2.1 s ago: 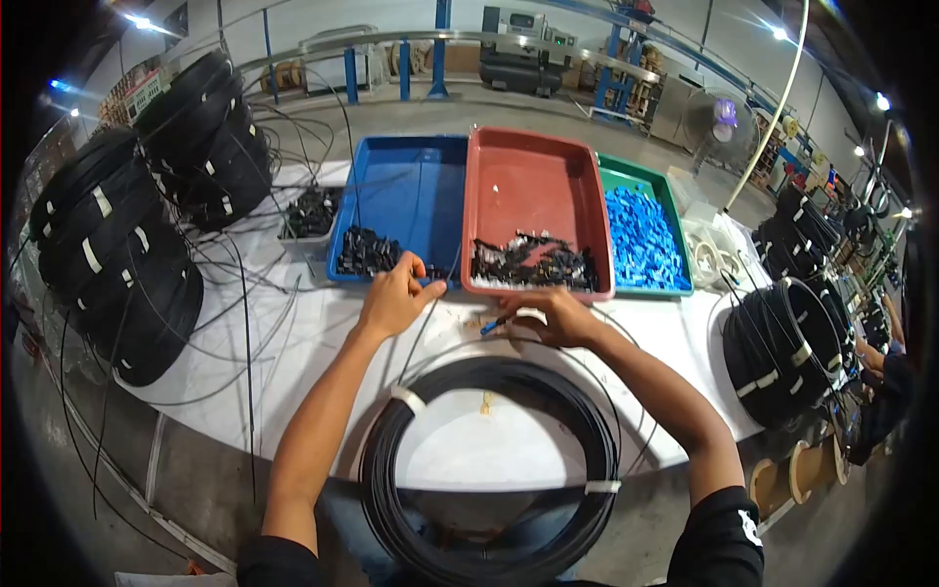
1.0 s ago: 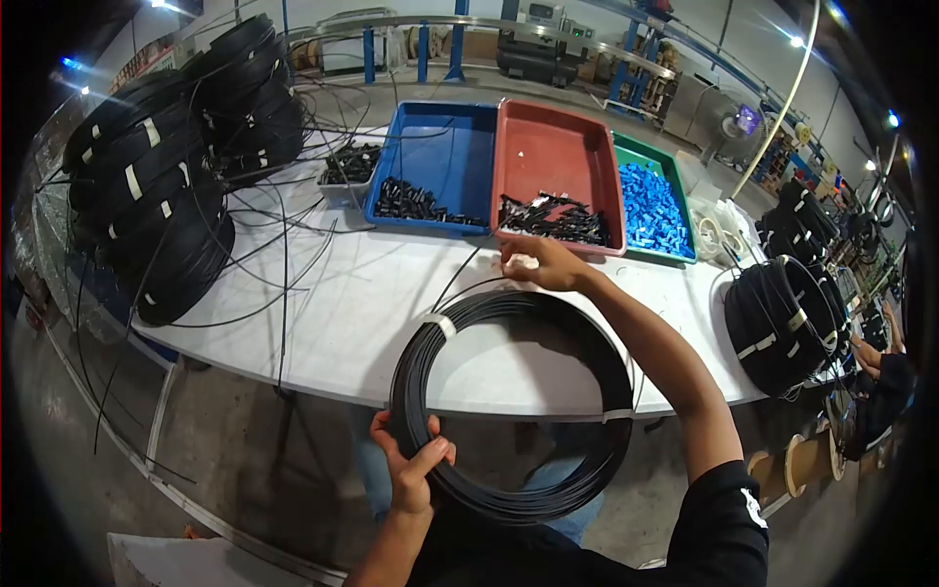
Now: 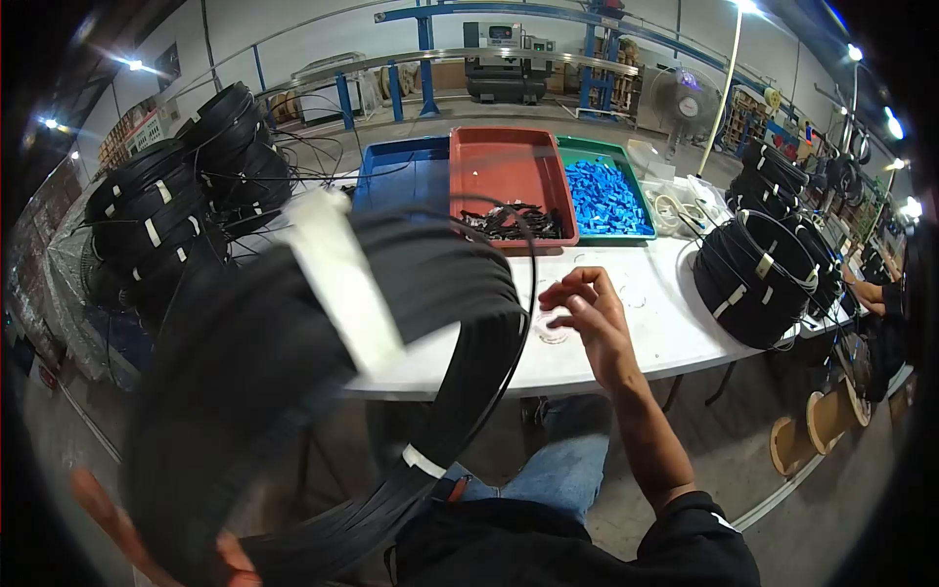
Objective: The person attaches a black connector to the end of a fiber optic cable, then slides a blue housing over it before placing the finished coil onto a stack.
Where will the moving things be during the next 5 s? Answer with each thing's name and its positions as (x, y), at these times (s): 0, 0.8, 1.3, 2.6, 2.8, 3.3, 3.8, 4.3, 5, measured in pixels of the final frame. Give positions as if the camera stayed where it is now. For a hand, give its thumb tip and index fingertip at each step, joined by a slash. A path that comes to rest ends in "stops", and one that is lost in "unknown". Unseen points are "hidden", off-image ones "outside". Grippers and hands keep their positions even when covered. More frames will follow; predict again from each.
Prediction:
coil of black fiber optic cable: (323, 396) (163, 455) (438, 399) (501, 360) (501, 359) (503, 366) (502, 363) (499, 360) (511, 370)
right hand: (572, 296)/(565, 282) (595, 308)/(535, 272) (603, 282)/(561, 249) (555, 247)/(564, 229) (529, 231)/(539, 217) (540, 239)/(532, 220) (528, 235)/(523, 224) (485, 255)/(488, 248) (487, 294)/(466, 267)

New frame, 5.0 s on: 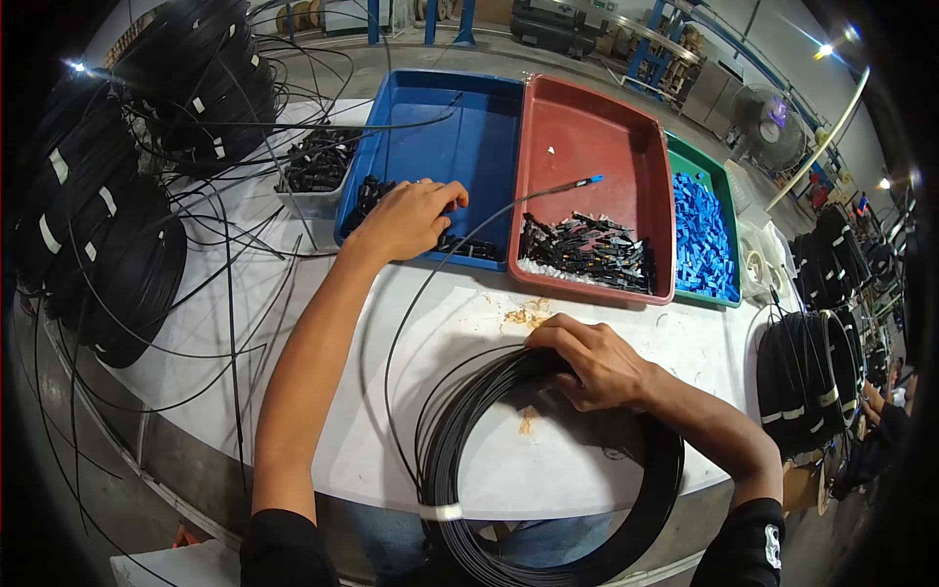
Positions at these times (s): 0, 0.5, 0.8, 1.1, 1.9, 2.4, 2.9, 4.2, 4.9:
coil of black fiber optic cable: (552, 473) (573, 468) (573, 465) (570, 470) (569, 475) (577, 479) stops
small black connector cap: hidden hidden hidden (480, 184) (504, 274) (525, 275) (533, 275) (532, 285) (522, 297)
left hand: (445, 218)/(457, 201) (481, 240)/(491, 218) (466, 222)/(479, 196) (476, 184)/(459, 142) (497, 277)/(486, 236) (518, 280)/(509, 244) (526, 283)/(502, 235) (525, 292)/(504, 253) (509, 300)/(490, 262)
right hand: (553, 382)/(534, 340) (533, 375)/(522, 333) (560, 305)/(541, 285) (562, 307)/(538, 289) (531, 310)/(545, 303) (597, 292)/(587, 282) (586, 281)/(582, 266) (574, 297)/(564, 284) (557, 311)/(553, 298)

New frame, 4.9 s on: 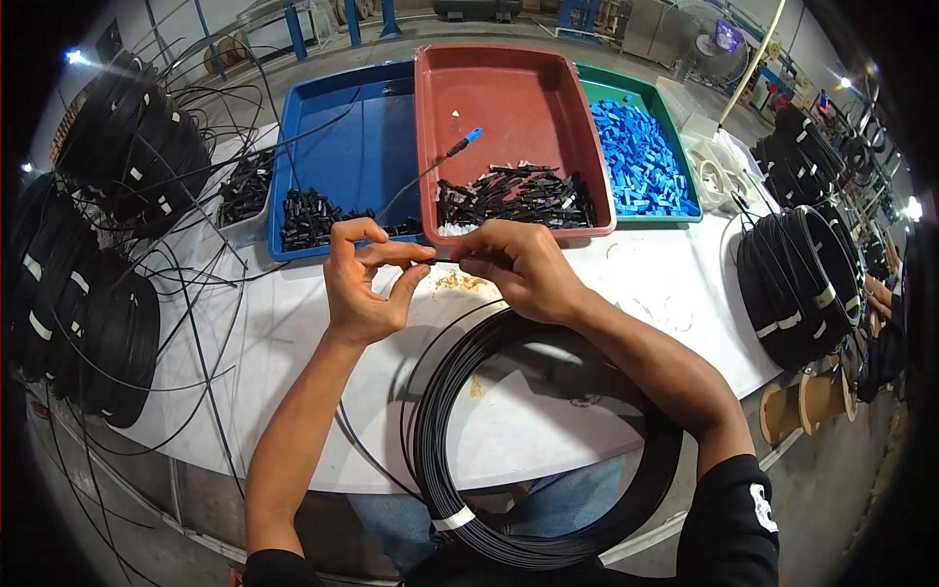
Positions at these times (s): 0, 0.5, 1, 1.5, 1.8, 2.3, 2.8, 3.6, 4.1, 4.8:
small black connector cap: (427, 261) (440, 267) (455, 278) hidden hidden hidden hidden hidden hidden hidden
black connector body: hidden hidden hidden hidden hidden hidden (572, 178) (445, 151) (425, 241) (413, 244)
left hand: (420, 267)/(381, 236) (433, 275)/(387, 251) (446, 283)/(406, 260) (475, 179)/(482, 165) (532, 181)/(540, 174) (555, 184)/(572, 180) (554, 176)/(574, 168) (426, 173)/(412, 165) (429, 247)/(426, 202) (429, 265)/(416, 211)
right hand: (466, 266)/(460, 254) (467, 262)/(460, 259) (464, 285)/(456, 265) (466, 272)/(460, 262) (470, 288)/(466, 276) (475, 305)/(467, 292) (478, 305)/(467, 295) (472, 274)/(465, 262) (486, 276)/(465, 261) (478, 272)/(468, 258)

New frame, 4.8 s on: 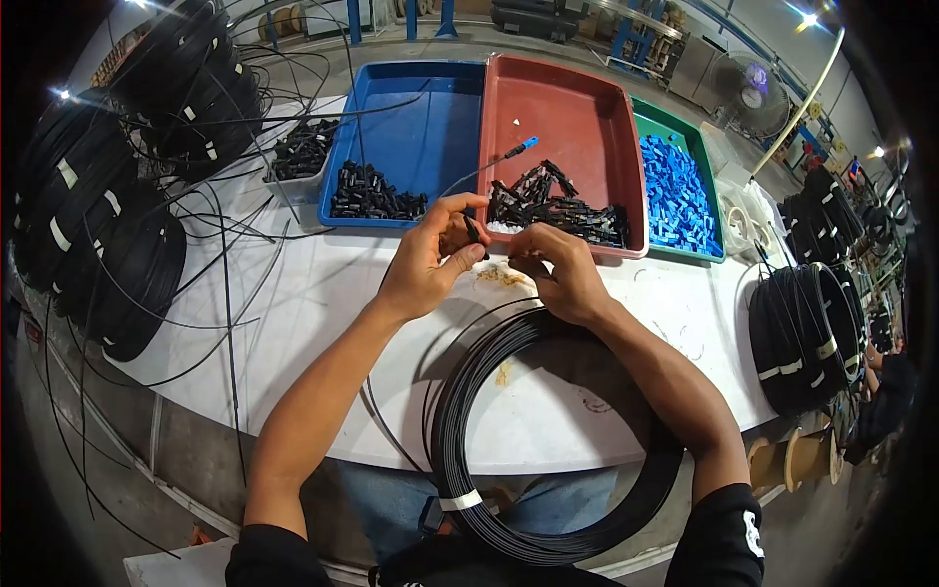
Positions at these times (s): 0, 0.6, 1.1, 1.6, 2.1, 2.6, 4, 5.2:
black connector body: (472, 230) (475, 235) (479, 238) (474, 250) (483, 243) (475, 241) (482, 253) (478, 253)
left hand: (484, 252)/(480, 201) (475, 250)/(473, 212) (476, 255)/(472, 221) (473, 261)/(469, 219) (480, 261)/(469, 217) (472, 258)/(476, 226) (474, 267)/(490, 238) (473, 265)/(470, 245)

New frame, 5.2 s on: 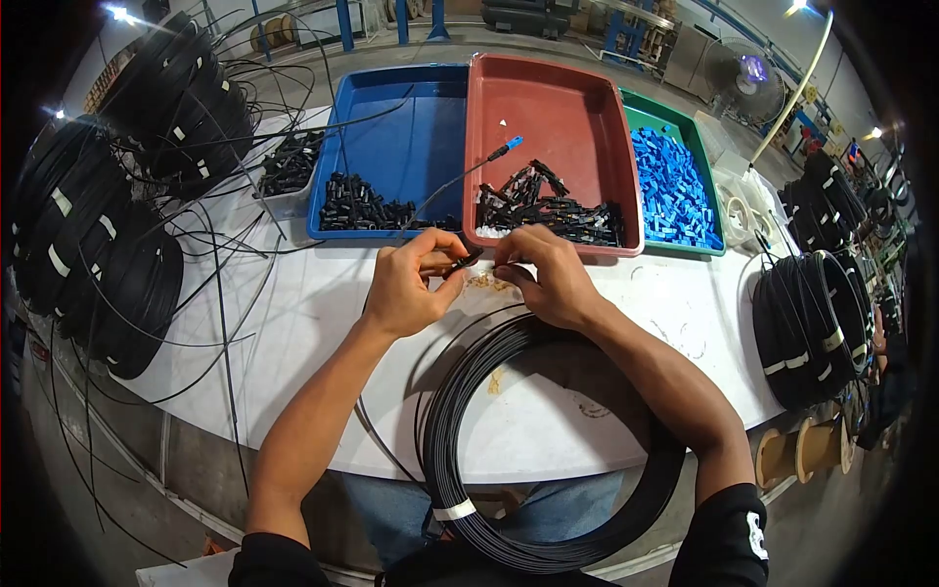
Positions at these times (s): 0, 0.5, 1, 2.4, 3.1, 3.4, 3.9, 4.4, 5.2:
black connector body: (464, 261) (452, 260) (532, 202) hidden hidden hidden hidden hidden hidden
black connector body: hidden hidden hidden (506, 172) (445, 235) (441, 235) (457, 251) (462, 240) (454, 237)
left hand: (459, 273)/(454, 253) (449, 267)/(453, 253) (527, 201)/(533, 194) (503, 181)/(491, 129) (448, 238)/(429, 201) (443, 239)/(425, 198) (460, 261)/(456, 224) (461, 253)/(465, 216) (457, 252)/(460, 214)
right hand: (502, 270)/(503, 260) (493, 282)/(492, 273) (494, 295)/(492, 288) stops

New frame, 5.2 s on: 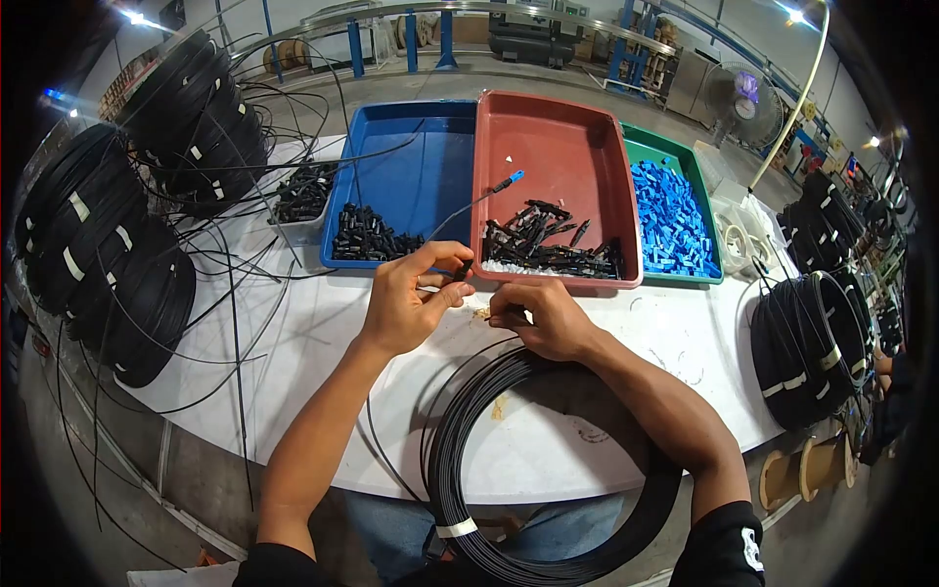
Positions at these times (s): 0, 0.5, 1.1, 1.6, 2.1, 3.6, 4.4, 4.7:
black connector body: (462, 271) (454, 290) (470, 294) (472, 296) (474, 300) (473, 298) (472, 304) (463, 304)
left hand: (464, 285)/(467, 250) (458, 303)/(461, 281) (464, 305)/(458, 284) (461, 302)/(465, 289) (455, 297)/(467, 293) (474, 308)/(480, 291) (479, 311)/(451, 299) (473, 306)/(446, 295)
right hand: (501, 321)/(498, 313) (503, 323)/(498, 315) (502, 311)/(502, 299) (499, 301)/(499, 297) (496, 305)/(498, 300) (502, 302)/(500, 295) (533, 304)/(527, 289) (527, 305)/(529, 291)

